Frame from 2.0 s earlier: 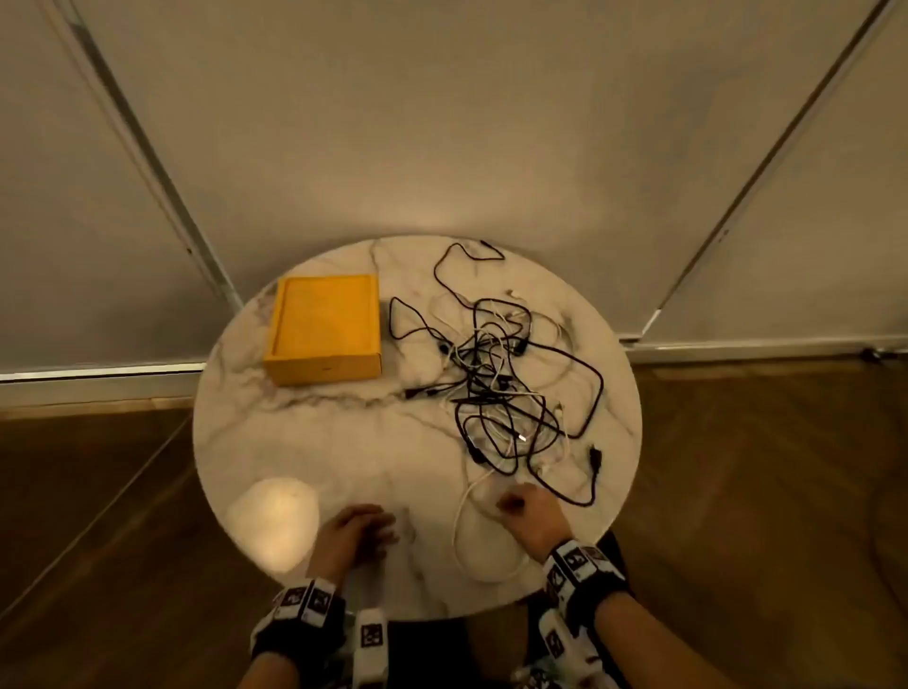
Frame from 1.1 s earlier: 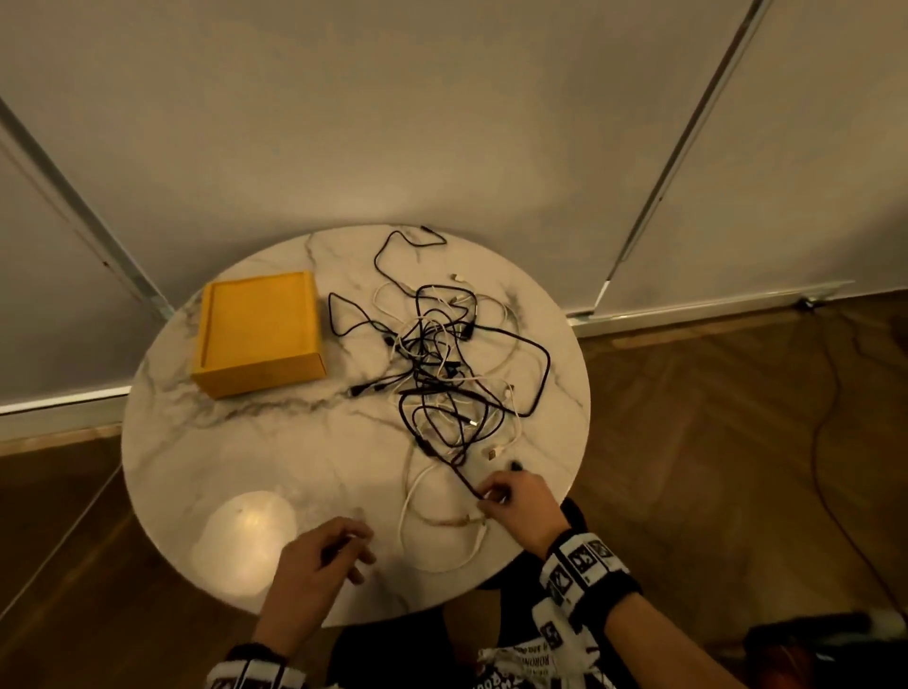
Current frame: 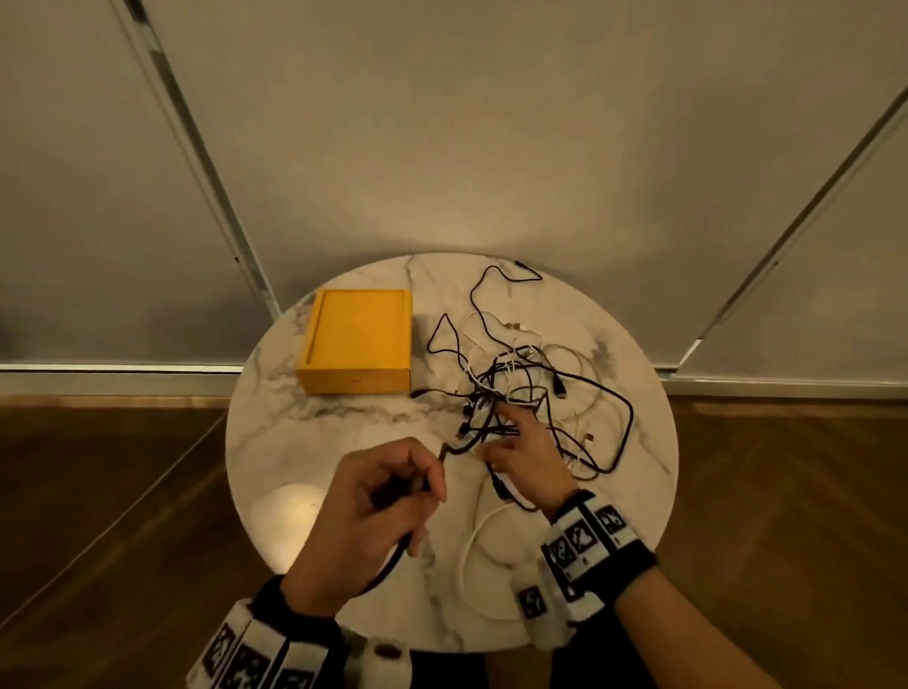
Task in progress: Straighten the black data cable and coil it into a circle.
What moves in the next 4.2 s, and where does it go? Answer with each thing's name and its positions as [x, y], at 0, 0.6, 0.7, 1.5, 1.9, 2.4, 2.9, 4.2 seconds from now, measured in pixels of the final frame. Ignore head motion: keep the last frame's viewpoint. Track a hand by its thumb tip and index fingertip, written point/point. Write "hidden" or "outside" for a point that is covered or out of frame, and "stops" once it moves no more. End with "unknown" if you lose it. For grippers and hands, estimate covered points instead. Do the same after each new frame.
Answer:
thick black data cable: [461, 448] [352, 329] [359, 342] [338, 404] [397, 397] [463, 271] [471, 412] [428, 479]
left hand: [434, 502]/[438, 505] [169, 322]/[179, 302] [213, 337]/[239, 321] [171, 452]/[194, 422] [297, 495]/[304, 496] [353, 430]/[356, 371] [335, 528]/[343, 535] [325, 483]/[351, 492]
right hand: [474, 448]/[487, 404] [491, 470]/[510, 454] [478, 436]/[498, 402] [435, 441]/[427, 433] [453, 279]/[446, 263] [512, 141]/[501, 90] [575, 311]/[569, 290] [431, 495]/[427, 510]

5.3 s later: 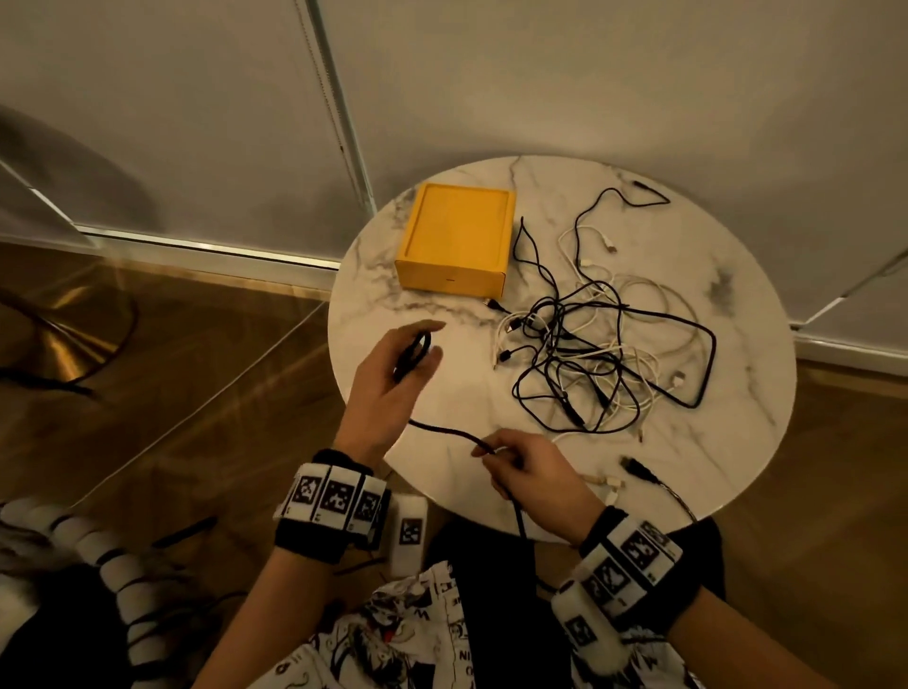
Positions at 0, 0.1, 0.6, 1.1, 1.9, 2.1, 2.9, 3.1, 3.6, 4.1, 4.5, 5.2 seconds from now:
thick black data cable: [468, 436] [472, 441] [497, 436] [485, 436] [416, 407] [395, 405] [496, 447] [447, 420] [467, 405] [412, 376] [408, 399] [431, 433]
left hand: [434, 350]/[441, 327] [443, 380]/[442, 340] [494, 449]/[487, 413] [496, 465]/[503, 431] [409, 344]/[429, 362] [392, 334]/[382, 366] [524, 440]/[523, 417] [460, 394]/[463, 394] [474, 364]/[493, 358] [377, 326]/[398, 338] [402, 319]/[398, 357] [428, 350]/[415, 393]
right hand: [486, 457]/[476, 457] [481, 468]/[472, 455] [493, 449]/[482, 435] [492, 448]/[494, 435] [461, 508]/[458, 496] [453, 536]/[457, 556] [492, 374]/[513, 382] [503, 398]/[497, 398] [486, 377]/[482, 380] [491, 438]/[479, 418] [496, 422]/[507, 436] [553, 398]/[530, 384]

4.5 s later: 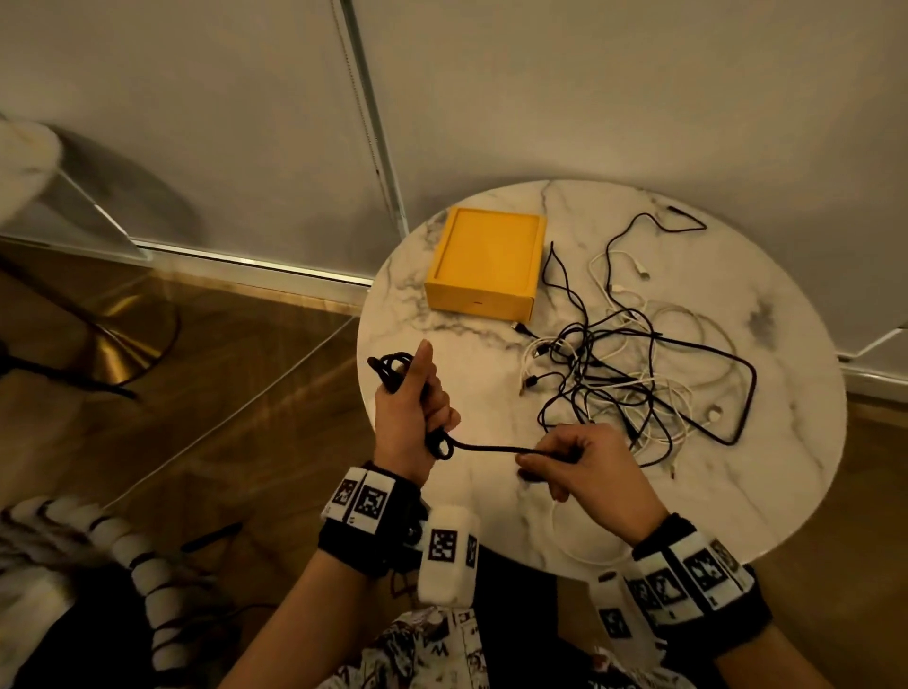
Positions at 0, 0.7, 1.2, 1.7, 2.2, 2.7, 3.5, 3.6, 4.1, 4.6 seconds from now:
thick black data cable: [433, 426] [455, 462] [522, 464] [500, 462] [506, 453] [493, 456] [503, 449] [499, 450] [488, 434] [511, 474]
left hand: [430, 346]/[424, 383] [454, 376]/[440, 420] [557, 461]/[549, 471] [509, 427]/[533, 443] [522, 424]/[549, 429] [492, 401]/[540, 413] [489, 401]/[501, 432] [487, 397]/[489, 428] [477, 394]/[475, 427] [507, 420]/[490, 459]
right hand: [521, 453]/[531, 468] [580, 435]/[557, 417] [563, 421]/[553, 412] [541, 450]/[526, 441] [514, 469]/[501, 424] [498, 470]/[504, 468] [520, 463]/[527, 459] [520, 465]/[527, 462] [512, 475]/[517, 468] [537, 471]/[537, 473]

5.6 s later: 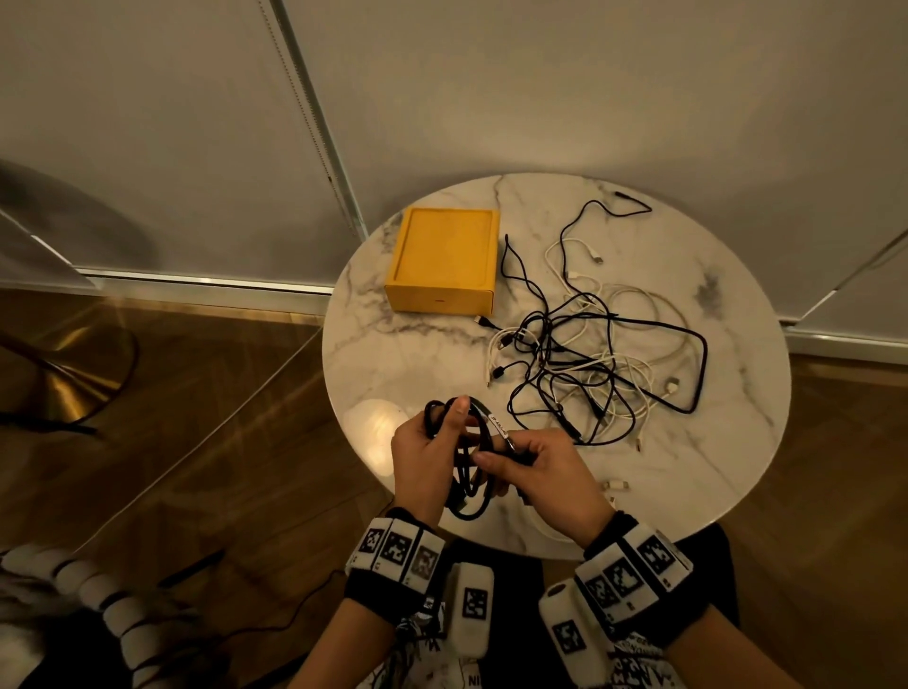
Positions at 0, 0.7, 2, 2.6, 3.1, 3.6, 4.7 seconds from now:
thick black data cable: [470, 455] [466, 460] [481, 449] [490, 439] [498, 449] [469, 445] [446, 434]
left hand: [459, 400]/[473, 417] [455, 410]/[463, 420] [491, 413]/[486, 429] [480, 395]/[501, 398] [502, 421]/[514, 409] [486, 397]/[474, 396] [431, 398]/[442, 399]
right hand: [481, 453]/[484, 469] [468, 464]/[490, 454] [499, 433]/[505, 454] [488, 435]/[475, 433] [504, 445]/[496, 441] [467, 464]/[453, 467] [448, 422]/[439, 452]

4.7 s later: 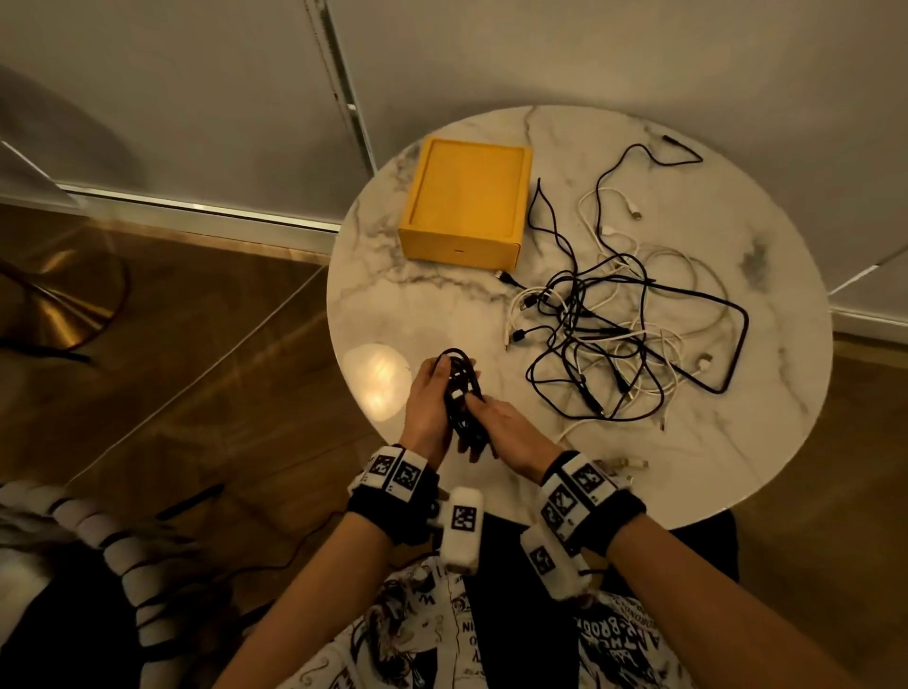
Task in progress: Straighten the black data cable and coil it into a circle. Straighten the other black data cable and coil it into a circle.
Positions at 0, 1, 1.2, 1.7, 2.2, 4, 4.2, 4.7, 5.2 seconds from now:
thick black data cable: [463, 402] [470, 401] [475, 401] [480, 404] [444, 379] [457, 387] stops
thinner black data cable: [576, 355] [576, 355] [576, 355] [576, 355] [576, 355] [797, 46] outside outside [761, 172]
left hand: [447, 362]/[459, 363] [421, 346]/[434, 340] [463, 386]/[462, 354] [459, 391]/[460, 361] [438, 388]/[447, 347] outside outside outside [741, 126]/[783, 100]
right hand: [467, 390]/[453, 420] [489, 425]/[497, 408] [475, 430]/[480, 415] [617, 456]/[606, 450] [570, 428]/[564, 382] outside [878, 252]/[864, 269] [896, 102]/[879, 138] [769, 132]/[748, 179]

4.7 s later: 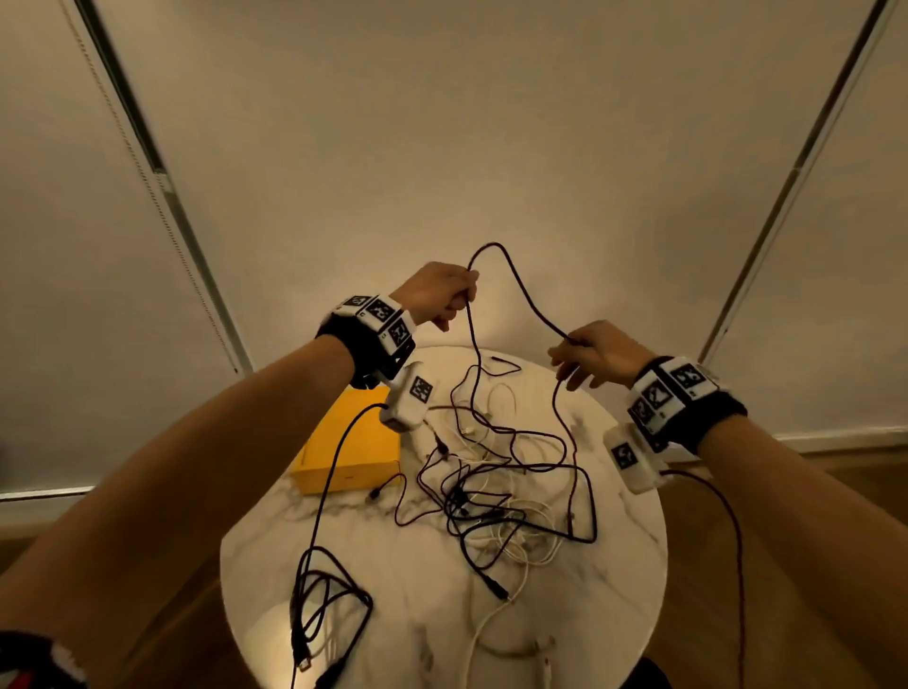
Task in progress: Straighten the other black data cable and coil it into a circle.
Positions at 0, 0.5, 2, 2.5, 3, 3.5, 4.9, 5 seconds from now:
thinner black data cable: [514, 273] [514, 391] [439, 499] [400, 612] [451, 605] [429, 530] [470, 505] [469, 506]
left hand: [477, 272]/[469, 299] [481, 376]/[494, 362] [421, 526]/[442, 573] [378, 516]/[387, 477] [428, 587]/[449, 606] [403, 514]/[453, 505] [433, 534]/[416, 554] [431, 549]/[429, 563]
right hand: [550, 353]/[555, 368] [492, 379]/[496, 403] [457, 473]/[452, 471] [402, 664]/[408, 667] [440, 608]/[452, 598] [422, 551]/[422, 575] [490, 495]/[496, 497] [487, 492]/[490, 492]

